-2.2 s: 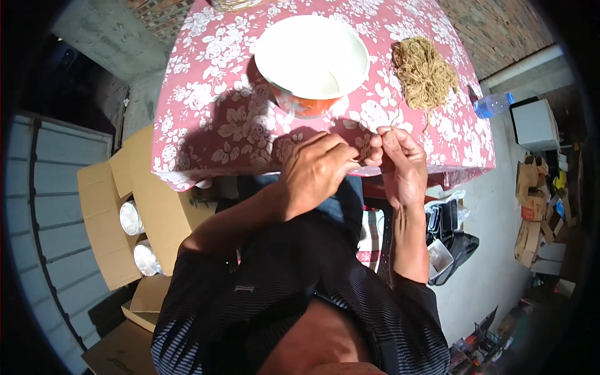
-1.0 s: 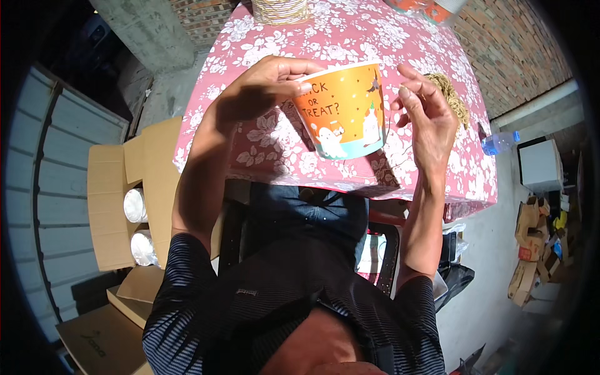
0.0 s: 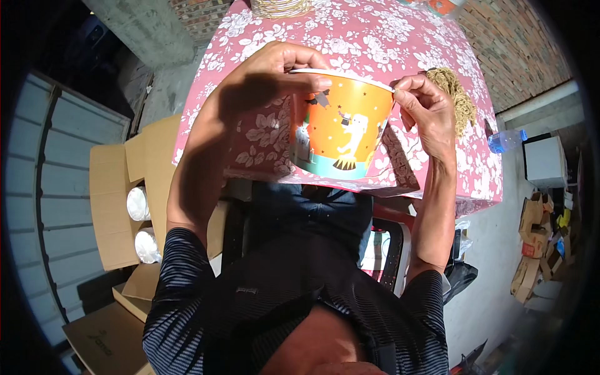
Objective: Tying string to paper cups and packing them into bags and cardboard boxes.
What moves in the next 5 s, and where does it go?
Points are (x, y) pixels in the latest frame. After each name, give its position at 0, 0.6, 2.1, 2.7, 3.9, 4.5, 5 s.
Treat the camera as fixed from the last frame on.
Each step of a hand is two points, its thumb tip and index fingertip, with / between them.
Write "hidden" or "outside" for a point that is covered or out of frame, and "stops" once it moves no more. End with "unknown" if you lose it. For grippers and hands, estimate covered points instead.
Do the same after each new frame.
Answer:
orange Halloween paper cup: (340, 122) (349, 137) (345, 75) (354, 76) (361, 79) (369, 84) (369, 85)
piece of tan twine: (393, 91) (390, 90) (366, 143) (370, 122) (370, 150) (373, 152) (374, 153)
left hand: (332, 86)/(329, 90) (322, 100)/(323, 101) (354, 122)/(350, 104) (357, 118)/(356, 107) (367, 130)/(379, 104) (369, 129)/(388, 114) (379, 124)/(385, 124)
right hand: (396, 91)/(393, 90) (394, 90)/(392, 88) (368, 124)/(368, 119) (373, 129)/(371, 130) (381, 127)/(377, 129) (390, 132)/(386, 134) (391, 136)/(386, 142)

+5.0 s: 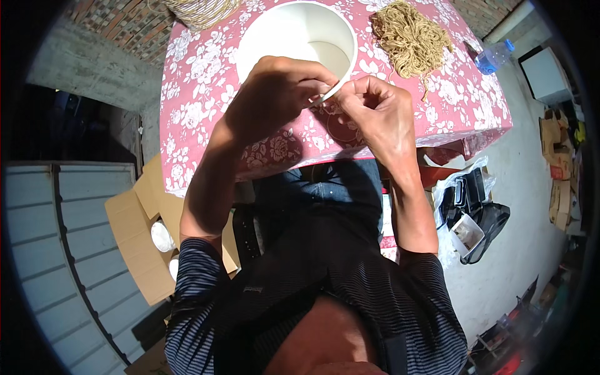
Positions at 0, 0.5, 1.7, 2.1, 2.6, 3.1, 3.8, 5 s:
orange Halloween paper cup: (299, 51) (270, 79) (253, 71) (270, 61) stops
piece of tan twine: (330, 117) (343, 95) (306, 54) (356, 69) (344, 77) (343, 81) (354, 79) (331, 83)
left hand: (322, 85)/(330, 82) (327, 83)/(324, 82) (304, 23)/(310, 25) (353, 61)/(348, 68) (341, 60)/(336, 71) (334, 68)/(341, 58) (342, 81)/(339, 75) (320, 77)/(315, 71)
right hand: (342, 92)/(342, 100) (346, 93)/(346, 91) (320, 78)/(319, 86) (367, 68)/(372, 64) (346, 87)/(349, 73) (350, 93)/(352, 98) (363, 76)/(359, 74) (337, 84)/(336, 81)

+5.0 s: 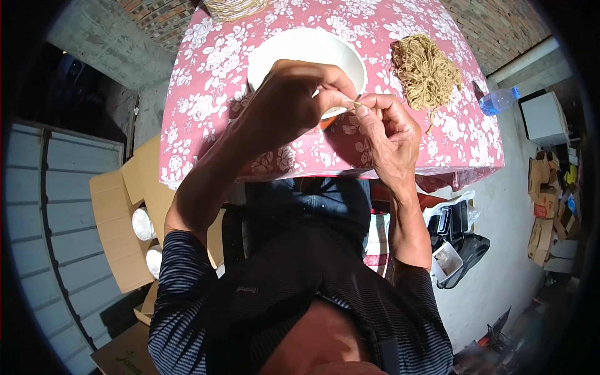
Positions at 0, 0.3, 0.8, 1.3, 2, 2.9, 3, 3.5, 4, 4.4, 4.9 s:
orange Halloween paper cup: (308, 71) (308, 71) (308, 71) (307, 74) (317, 71) (312, 69) (323, 69) (325, 73) (313, 50) (312, 43) (333, 86)
piece of tan twine: (354, 106) (362, 101) (368, 102) (363, 101) (391, 122) (397, 122) (386, 119) (433, 80) (441, 83) (447, 76) (414, 70)
left hand: (346, 99)/(341, 92) (349, 97)/(347, 95) (362, 101)/(357, 98) (340, 96)/(349, 89) (354, 125)/(353, 120) (333, 112)/(336, 108) (316, 107)/(315, 102) (263, 93)/(293, 76) (363, 101)/(371, 88) (350, 69)/(353, 54) (286, 109)/(303, 93)
right hand: (359, 108)/(358, 104) (362, 105)/(362, 101) (370, 109)/(370, 105) (380, 104)/(378, 110) (411, 123)/(404, 131) (460, 129)/(444, 137) (477, 136)/(462, 129) (482, 117)/(490, 86) (491, 108)/(488, 89) (521, 109)/(505, 86) (478, 56)/(462, 46)

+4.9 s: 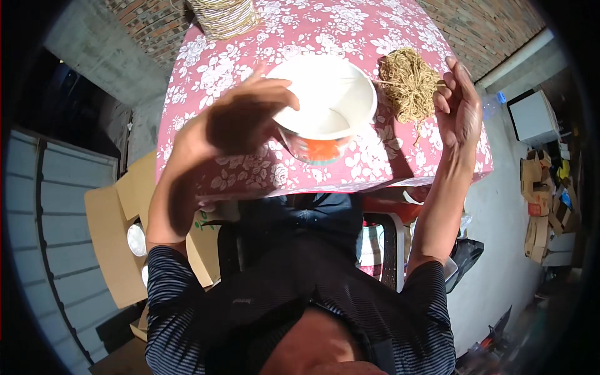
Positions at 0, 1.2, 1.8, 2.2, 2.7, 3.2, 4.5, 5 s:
orange Halloween paper cup: (321, 105) (340, 105) (333, 97) (307, 84) (315, 89) (312, 95) (312, 95) (308, 86)
piece of tan twine: (398, 84) (376, 88) (369, 74) (367, 119) (366, 122) (365, 112) (368, 108) (359, 93)
left hand: (277, 128)/(292, 112) (326, 93)/(339, 86) (328, 74)/(325, 64) (326, 130)/(333, 110) (347, 130)/(360, 85) (352, 113)/(352, 105) (361, 110)/(367, 88) (320, 125)/(327, 101)
right hand: (460, 66)/(444, 58) (380, 82)/(373, 83) (371, 57)/(366, 69) (372, 103)/(368, 87) (377, 106)/(360, 82) (374, 110)/(365, 96) (374, 114)/(371, 105) (374, 121)/(373, 112)

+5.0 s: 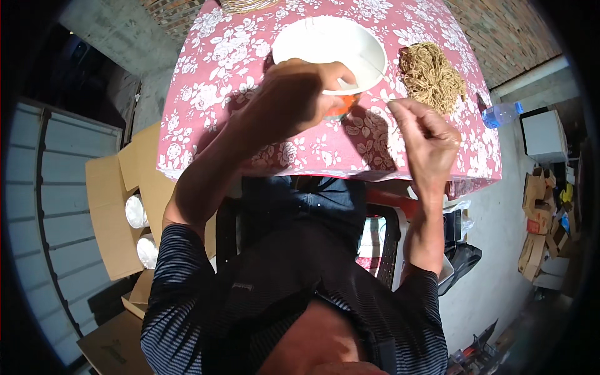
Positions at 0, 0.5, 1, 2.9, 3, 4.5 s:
piece of tan twine: (382, 78) (376, 79) (369, 87) (357, 84) (355, 84) (367, 96)
left hand: (337, 106)/(348, 82) (341, 101)/(352, 76) (342, 102)/(356, 75) (361, 95)/(358, 96) (361, 95)/(359, 96) (364, 97)/(358, 103)
right hand: (395, 108)/(394, 99) (366, 116)/(369, 114) (363, 113)/(370, 113) (350, 123)/(352, 121) (353, 124)/(356, 121) (364, 113)/(372, 99)

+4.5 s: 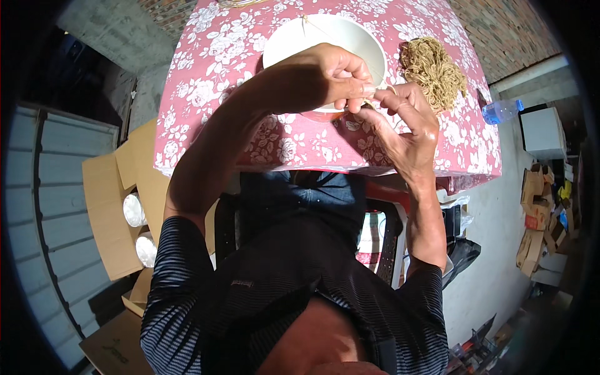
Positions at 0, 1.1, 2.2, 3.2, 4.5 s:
piece of tan twine: (369, 92) (370, 77) (374, 82) (377, 86) (380, 92)
left hand: (366, 93)/(360, 99) (373, 114)/(381, 96) (359, 110)/(360, 105) (363, 109)/(362, 102) (363, 110)/(378, 85)
right hand: (367, 109)/(375, 95) (378, 115)/(380, 114) (374, 116)/(373, 110) (376, 122)/(376, 122) (381, 114)/(378, 113)

